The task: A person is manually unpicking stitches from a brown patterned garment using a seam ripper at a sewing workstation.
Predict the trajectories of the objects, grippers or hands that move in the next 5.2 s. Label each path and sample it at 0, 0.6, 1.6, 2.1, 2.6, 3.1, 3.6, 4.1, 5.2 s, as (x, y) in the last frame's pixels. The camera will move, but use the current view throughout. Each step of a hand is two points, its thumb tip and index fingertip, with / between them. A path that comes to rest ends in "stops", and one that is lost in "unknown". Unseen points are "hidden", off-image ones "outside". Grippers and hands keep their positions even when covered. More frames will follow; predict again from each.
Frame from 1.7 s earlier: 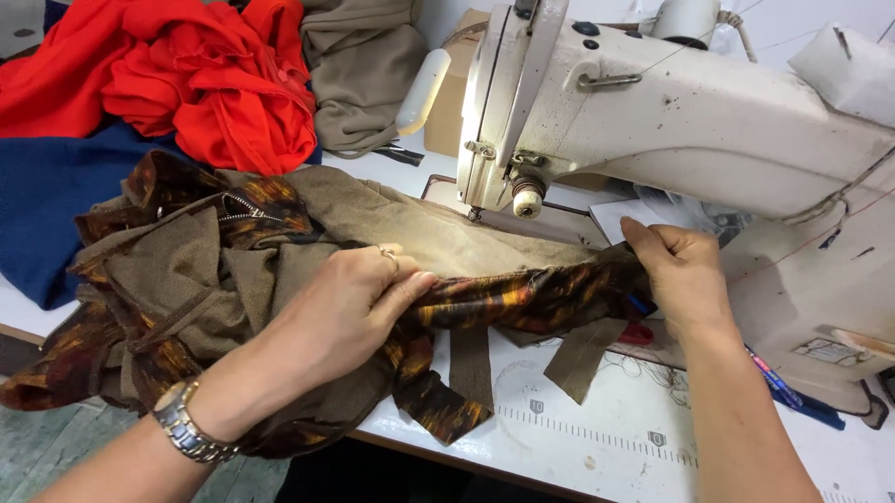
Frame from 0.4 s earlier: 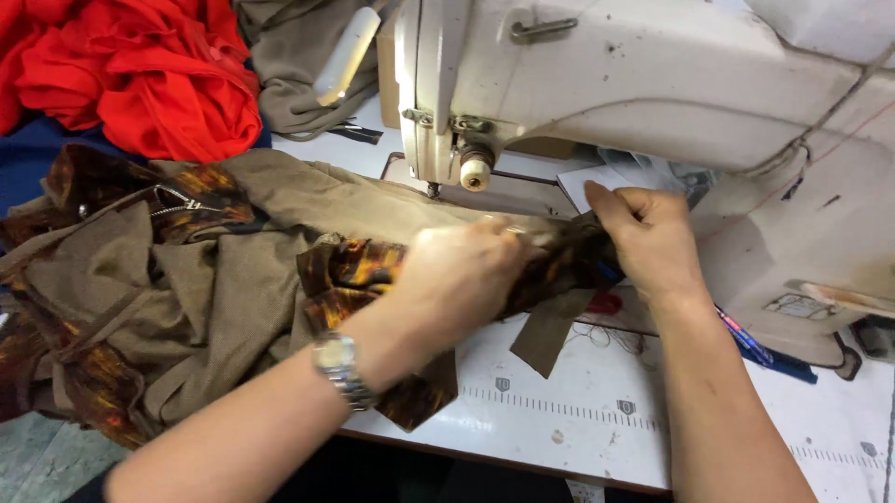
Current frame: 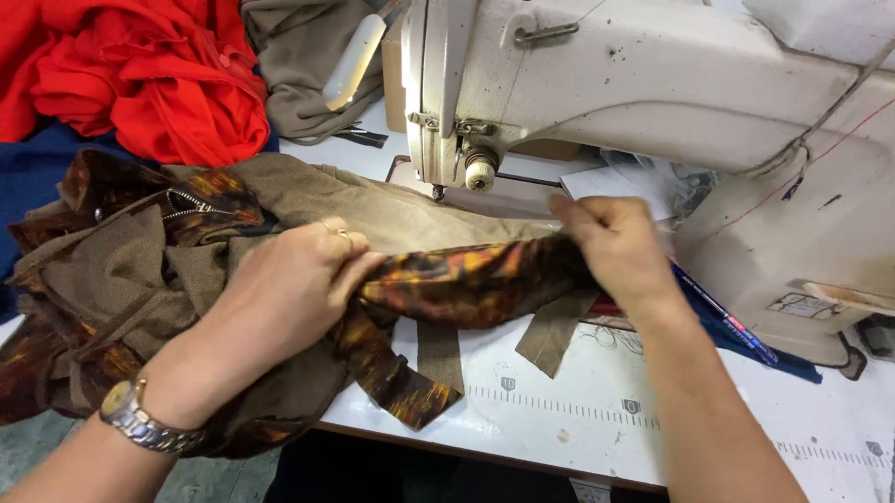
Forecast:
brown garment with patterned trim: (252, 258) (278, 270) (270, 271) (272, 267) (273, 266) (273, 267) (273, 264) (273, 265) (244, 261)
left hand: (372, 259)/(363, 270) (493, 264)/(480, 269) (509, 239)/(519, 225) (490, 249)/(483, 263) (486, 243)/(477, 257) (489, 244)/(482, 253) (484, 228)/(470, 260) (472, 241)/(460, 248) (389, 271)/(393, 265)
right hand: (562, 207)/(576, 248) (570, 196)/(598, 252) (534, 223)/(548, 248) (570, 190)/(561, 205) (613, 170)/(601, 202) (501, 243)/(506, 267) (537, 211)/(569, 252) (550, 206)/(597, 246) (603, 185)/(640, 231)

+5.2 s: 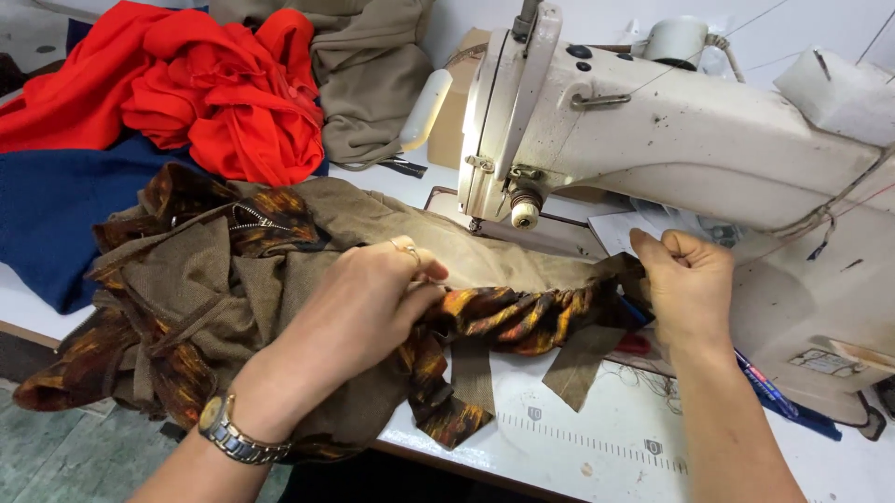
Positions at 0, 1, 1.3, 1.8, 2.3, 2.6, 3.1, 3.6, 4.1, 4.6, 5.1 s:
brown garment with patterned trim: (301, 275) (301, 279) (287, 277) (289, 276) (279, 275) (261, 275) (314, 282) (317, 281) (317, 280) (288, 274) (292, 275)
left hand: (432, 296)/(436, 290) (412, 303)/(436, 277) (426, 284)/(426, 275) (425, 274)/(439, 270) (411, 276)/(403, 283) (355, 272)/(352, 284) (525, 299)/(503, 310) (534, 286)/(507, 297) (517, 291)/(510, 286) (410, 273)/(411, 280) (397, 297)/(400, 289)
right hand: (634, 231)/(670, 277) (645, 239)/(695, 277) (648, 239)/(696, 278) (648, 237)/(694, 279) (664, 245)/(691, 281) (673, 244)/(707, 277) (660, 241)/(703, 279) (654, 240)/(698, 277) (652, 241)/(700, 277) (665, 243)/(706, 275) (667, 244)/(713, 277)

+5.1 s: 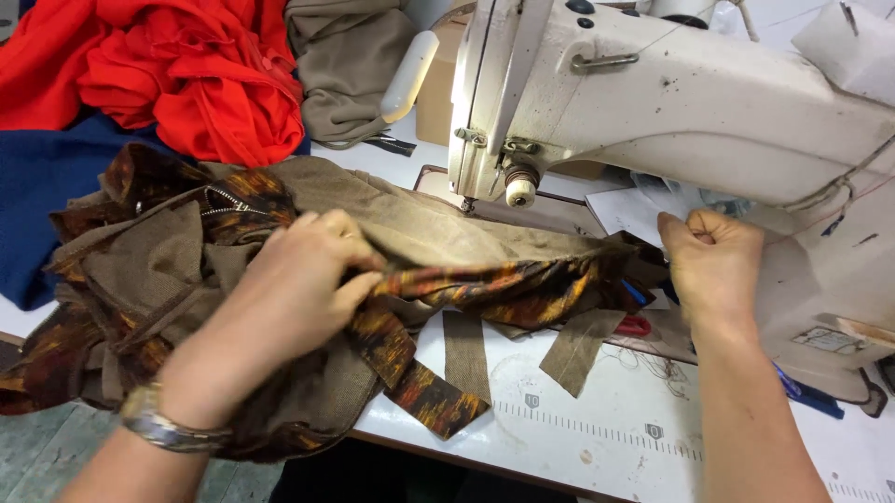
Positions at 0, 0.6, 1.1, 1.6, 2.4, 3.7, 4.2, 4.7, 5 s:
brown garment with patterned trim: (268, 263) (301, 268) (291, 267) (301, 268) stops
left hand: (383, 283)/(387, 274) (572, 274)/(533, 288) (425, 270)/(404, 290) (589, 285)/(582, 278) (609, 278)/(599, 269) (562, 282)/(539, 273) (471, 296)/(472, 272) (479, 299)/(478, 286) (513, 296)/(525, 285)
right hand: (666, 220)/(714, 255) (660, 214)/(711, 251) (652, 216)/(704, 251) (660, 215)/(678, 254) (603, 211)/(650, 265) (575, 245)/(583, 276) (628, 210)/(646, 272) stops

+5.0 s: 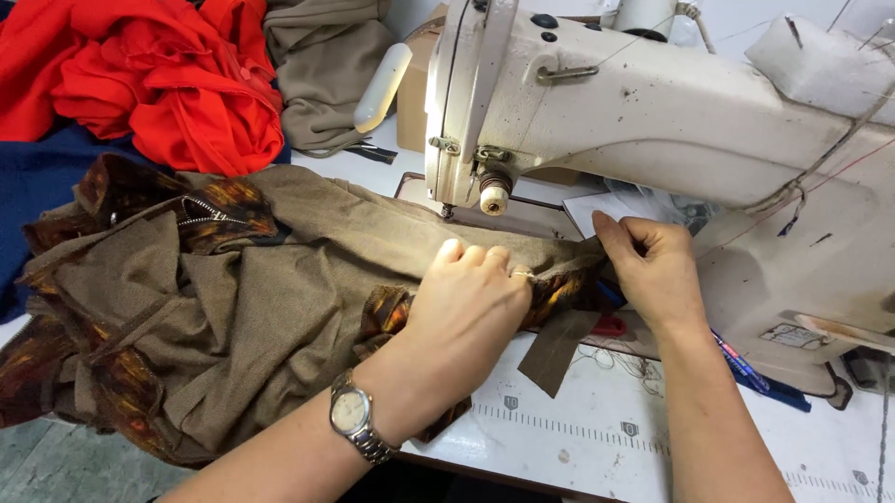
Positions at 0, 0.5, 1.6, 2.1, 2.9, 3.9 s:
brown garment with patterned trim: (284, 274) (284, 275) (273, 274) (274, 275) (278, 276) (255, 276)
left hand: (495, 299)/(506, 289) (508, 279)/(525, 266) (428, 324)/(430, 310) (434, 300)/(426, 308) (482, 366)/(443, 377) (389, 299)/(379, 316)
right hand: (604, 215)/(620, 272) (599, 213)/(620, 274) (622, 219)/(637, 266) (613, 217)/(663, 259) (610, 219)/(659, 258) (628, 225)/(676, 260)

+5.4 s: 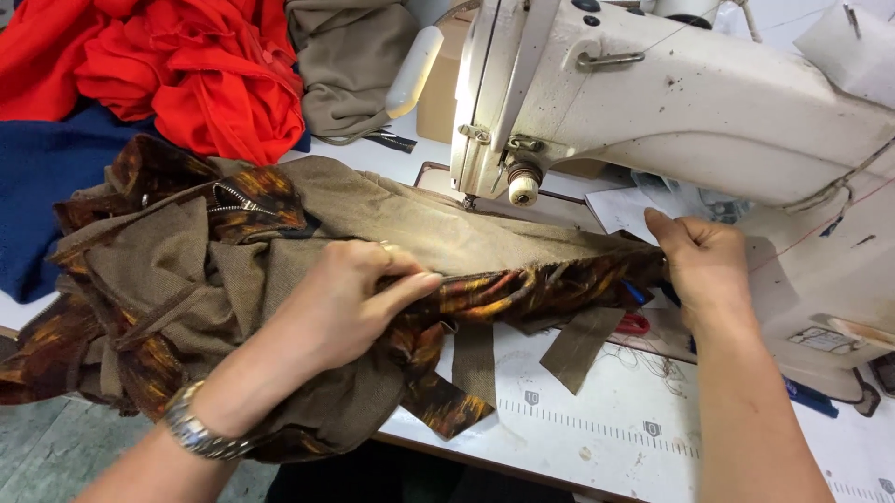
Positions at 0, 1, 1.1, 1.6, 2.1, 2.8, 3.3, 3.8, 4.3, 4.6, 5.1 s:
brown garment with patterned trim: (294, 263) (305, 264) (306, 265) stops
left hand: (436, 282)/(434, 287) (478, 300)/(497, 322) (573, 297)/(535, 300) (472, 298)/(467, 301) (478, 303)/(492, 312) (475, 287)/(466, 298) (595, 291)/(571, 276) (504, 283)/(487, 294) (598, 263)/(577, 270) (545, 268)/(525, 276) (534, 275)/(531, 277)
right hand: (648, 215)/(700, 260) (650, 207)/(702, 258) (653, 209)/(705, 257) (648, 205)/(697, 259) (653, 200)/(702, 256) (645, 211)/(659, 260) (620, 209)/(641, 274) (605, 211)/(630, 273) (604, 222)/(597, 274) (610, 210)/(628, 266) (622, 223)/(614, 250)

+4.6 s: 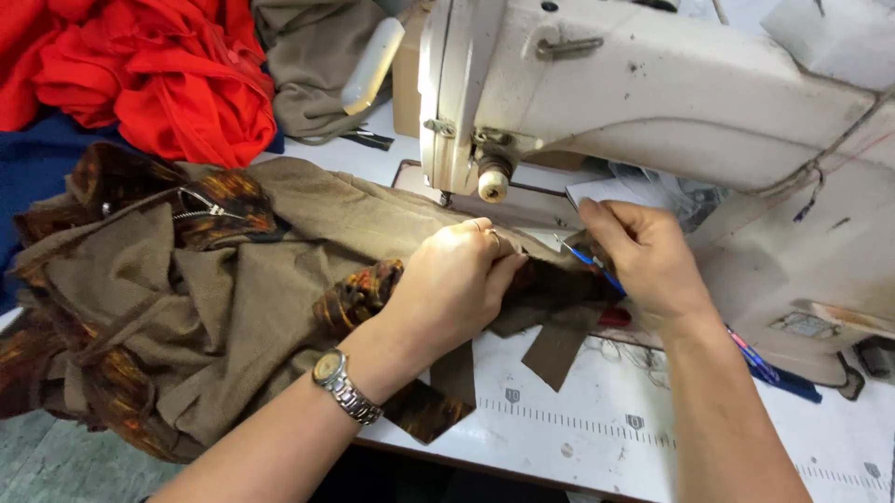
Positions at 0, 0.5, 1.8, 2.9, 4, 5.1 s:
brown garment with patterned trim: (280, 268) (277, 269) (272, 268) (261, 272) (248, 271) (231, 270)
left hand: (517, 263)/(499, 273) (507, 271)/(504, 274) (506, 277)/(482, 291) (377, 318)/(420, 292) (388, 279)/(383, 283) (356, 267)/(351, 283)
right hand: (582, 202)/(602, 258) (591, 215)/(584, 243) (605, 202)/(657, 245) (611, 204)/(661, 248) (611, 204)/(659, 249) (643, 200)/(689, 242)

